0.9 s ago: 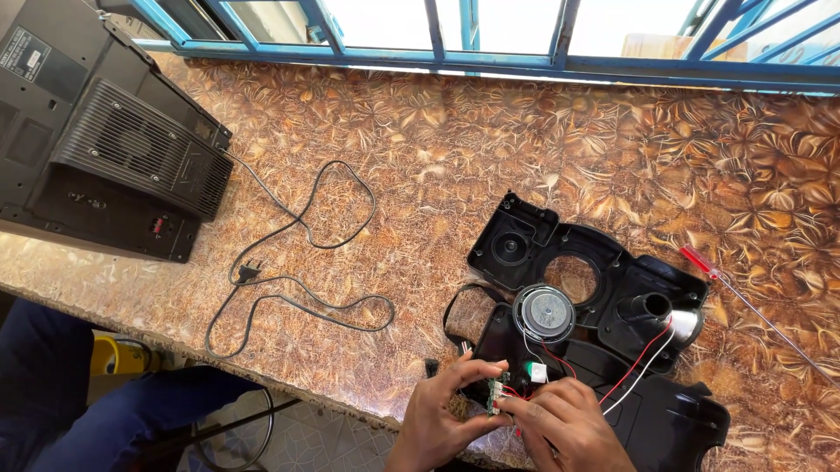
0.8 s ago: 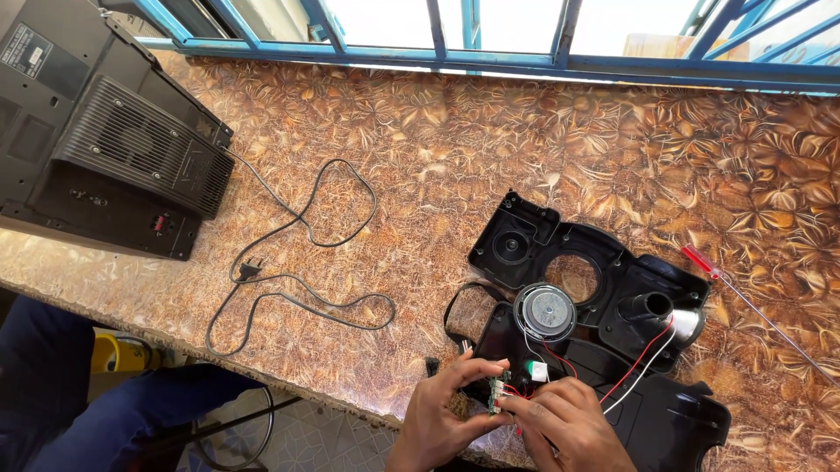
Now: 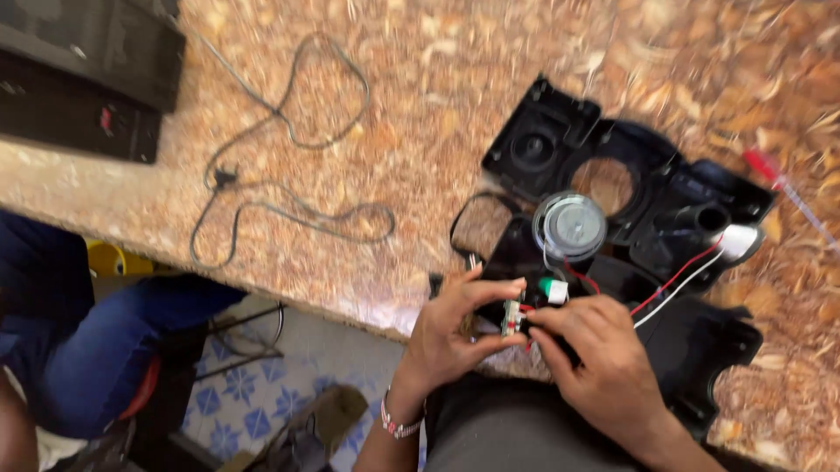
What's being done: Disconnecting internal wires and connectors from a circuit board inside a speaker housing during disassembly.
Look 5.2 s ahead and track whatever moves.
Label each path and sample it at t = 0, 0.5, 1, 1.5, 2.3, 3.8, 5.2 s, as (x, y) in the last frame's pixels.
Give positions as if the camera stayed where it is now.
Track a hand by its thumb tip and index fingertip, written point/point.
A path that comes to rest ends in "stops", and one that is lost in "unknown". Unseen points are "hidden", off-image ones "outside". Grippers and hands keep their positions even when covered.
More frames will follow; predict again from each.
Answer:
left hand: (526, 342)/(517, 289) (520, 335)/(520, 291) (516, 332)/(510, 286) (517, 332)/(513, 284) (510, 330)/(511, 288) (511, 333)/(510, 290) (518, 337)/(519, 294)
right hand: (534, 332)/(532, 316) (526, 316)/(526, 311) (530, 323)/(534, 320) (521, 306)/(524, 296) (525, 310)/(527, 306) (526, 308)/(529, 311) (533, 315)/(526, 312)

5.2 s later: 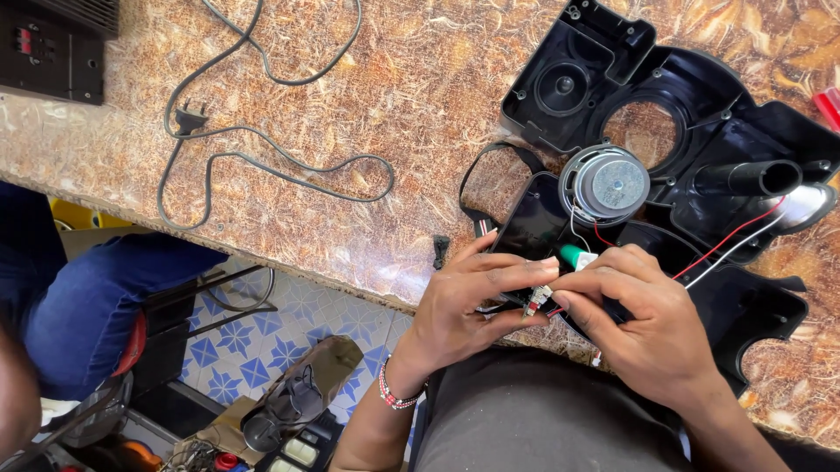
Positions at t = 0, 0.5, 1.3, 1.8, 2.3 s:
left hand: (544, 319)/(550, 272) (543, 325)/(549, 273) (551, 319)/(552, 271) (558, 320)/(567, 279) (558, 327)/(564, 273)

